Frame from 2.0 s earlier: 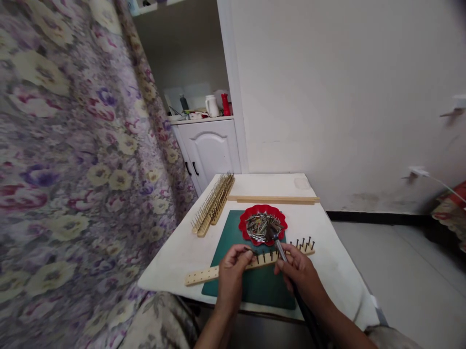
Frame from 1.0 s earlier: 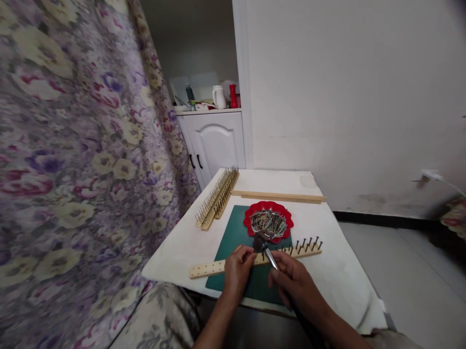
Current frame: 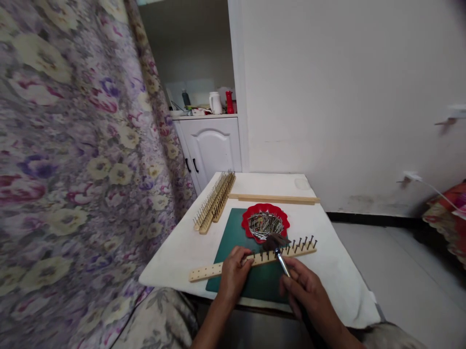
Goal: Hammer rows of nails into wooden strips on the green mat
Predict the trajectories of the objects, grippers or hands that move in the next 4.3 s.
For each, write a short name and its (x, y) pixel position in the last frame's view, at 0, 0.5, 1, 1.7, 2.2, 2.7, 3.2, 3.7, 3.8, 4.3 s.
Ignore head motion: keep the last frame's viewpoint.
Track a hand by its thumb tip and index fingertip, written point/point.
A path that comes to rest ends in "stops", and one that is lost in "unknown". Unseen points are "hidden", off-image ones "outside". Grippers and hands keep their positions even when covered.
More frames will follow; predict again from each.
claw hammer with black handle: (288, 275) (328, 262) (311, 245) (307, 248) (309, 248) (304, 255) (303, 258) stops
drilled wooden strip partly filled with nails: (255, 261) (256, 260) (267, 255) (276, 251) stops
metal nail: hidden hidden hidden hidden hidden (280, 251) (284, 254) (269, 252) (267, 251) (273, 249)
left hand: (250, 259)/(252, 256) (248, 269)/(250, 261) (258, 266)/(260, 258) (250, 227)/(252, 228) (248, 222)/(249, 224) (270, 248)/(270, 252) (283, 259)/(279, 254) (266, 252)/(264, 253) (264, 251)/(262, 254) (270, 252)/(271, 256)
right hand: (284, 275)/(279, 263) (325, 257)/(319, 245) (307, 241)/(302, 231) (305, 247)/(300, 238) (306, 246)/(300, 236) (297, 251)/(294, 240) (295, 257)/(294, 243) (298, 255)/(294, 242) stops

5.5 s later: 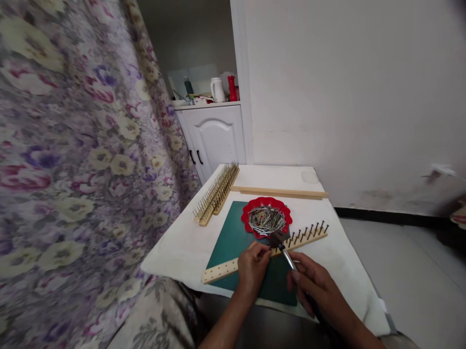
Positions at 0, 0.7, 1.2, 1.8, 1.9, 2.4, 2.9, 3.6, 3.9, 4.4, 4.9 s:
claw hammer with black handle: (295, 269) (297, 268) (299, 263) (300, 260) (300, 261) (300, 261) (300, 259) (300, 260) (299, 261) (296, 264) (291, 268)
metal nail: hidden hidden hidden hidden hidden hidden hidden (255, 216) (250, 231) (259, 246) (260, 248)
left hand: (268, 252)/(271, 256) (267, 253)/(270, 255) (254, 233)/(258, 234) (258, 226)/(261, 229) (259, 226)/(261, 229) (262, 226)/(265, 228) unknown
right hand: (291, 270)/(283, 259) (294, 267)/(286, 255) (295, 263)/(289, 250) (296, 261)/(290, 249) (296, 261)/(289, 249) (297, 260)/(289, 248) (296, 259)/(289, 248) (296, 257)/(290, 246) (295, 261)/(289, 246) (293, 264)/(287, 251) (287, 270)/(281, 256)

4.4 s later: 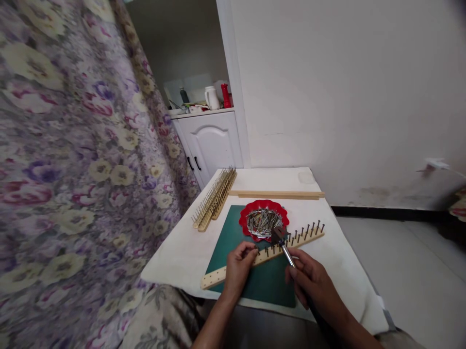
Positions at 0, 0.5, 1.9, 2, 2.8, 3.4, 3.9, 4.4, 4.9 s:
claw hammer with black handle: (293, 265) (288, 269) (277, 274) (278, 272) (274, 268) (289, 246) (289, 245) (288, 250) (286, 257)
left hand: (257, 250)/(256, 252) (257, 251)/(257, 254) (255, 254)/(259, 256) (256, 254)/(259, 255) (256, 253)/(258, 258) (250, 222)/(254, 222) (252, 213)/(255, 216) (266, 257)/(272, 262) (272, 262)/(270, 260)
right hand: (289, 265)/(283, 252) (284, 271)/(278, 258) (272, 273)/(266, 263) (274, 271)/(268, 261) (272, 268)/(266, 261) (284, 240)/(280, 232) (283, 238)/(279, 231) (278, 244)/(277, 235) (274, 254)/(274, 242)

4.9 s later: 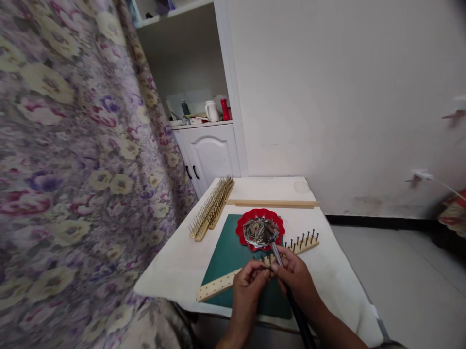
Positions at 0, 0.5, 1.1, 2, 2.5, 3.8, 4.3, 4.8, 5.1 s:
claw hammer with black handle: (282, 266) (281, 267) (280, 269) (274, 282) (274, 282) (283, 262) stops
metal nail: (268, 268) (253, 268) (256, 265) (257, 268) (257, 267) (257, 263) stops
left hand: (269, 271)/(267, 270) (253, 268)/(253, 274) (255, 268)/(257, 273) (255, 270)/(255, 277) (255, 270)/(257, 276) (251, 227)/(251, 232) (255, 228)/(255, 232) (253, 231)/(255, 233) (244, 237)/(244, 237)
right hand: (271, 263)/(271, 251) (273, 262)/(272, 250) (272, 269)/(270, 257) (267, 285)/(263, 273) (268, 285)/(262, 273) (276, 258)/(273, 251) (277, 256)/(274, 249) (277, 254)/(274, 249) (280, 254)/(275, 248)

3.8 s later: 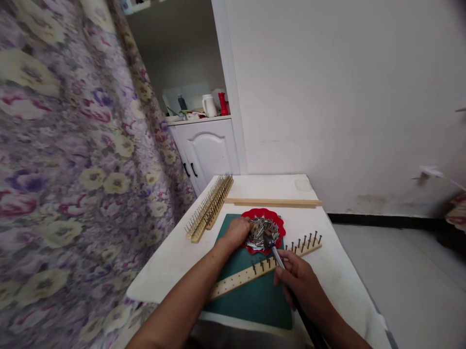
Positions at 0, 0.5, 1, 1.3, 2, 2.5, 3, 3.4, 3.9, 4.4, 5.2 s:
claw hammer with black handle: (283, 269) (285, 267) (284, 266) (284, 269) (281, 276) (270, 287) (265, 293) (262, 294) (284, 270) stops
metal nail: hidden hidden hidden (242, 238) (245, 269) stops
left hand: (250, 229)/(250, 233) (254, 230)/(254, 233) (252, 232)/(254, 235) (242, 240)/(242, 240) (246, 270)/(245, 272) (246, 270)/(246, 271) (245, 271)/(247, 274) (245, 272)/(246, 274) (241, 269)/(244, 269) (245, 232)/(245, 233) (230, 234)/(230, 235)
right hand: (275, 266)/(273, 257) (276, 263)/(274, 254) (277, 261)/(274, 254) (281, 261)/(275, 254) (277, 268)/(269, 260) (265, 285)/(259, 274) (257, 291)/(253, 280) (256, 294)/(251, 281) (278, 265)/(274, 256) (280, 261)/(277, 254) (279, 261)/(275, 254)

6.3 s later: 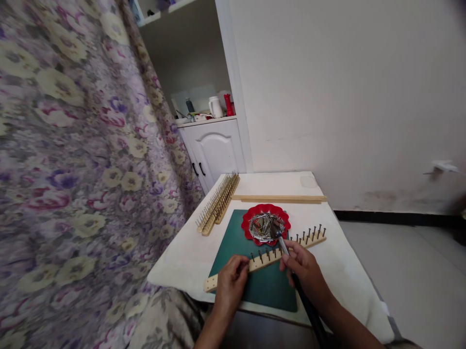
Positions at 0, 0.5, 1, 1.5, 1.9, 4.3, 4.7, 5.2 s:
claw hammer with black handle: (288, 259) (288, 259) (284, 262) (277, 273) (273, 278) (290, 253) (289, 253) (286, 261)
metal nail: hidden hidden hidden hidden hidden hidden (252, 221) (272, 263)
left hand: (247, 265)/(249, 265) (251, 263)/(252, 268) (254, 262)/(256, 267) (253, 263)/(255, 268) (253, 263)/(254, 269) (253, 225)/(253, 227) (251, 224)/(253, 226) (268, 268)/(277, 270)
right hand: (282, 252)/(279, 245) (282, 253)/(279, 245) (278, 257)/(275, 250) (271, 271)/(266, 263) (267, 278)/(262, 269) (285, 248)/(281, 242) (281, 250)/(279, 242) (275, 258)/(275, 247)

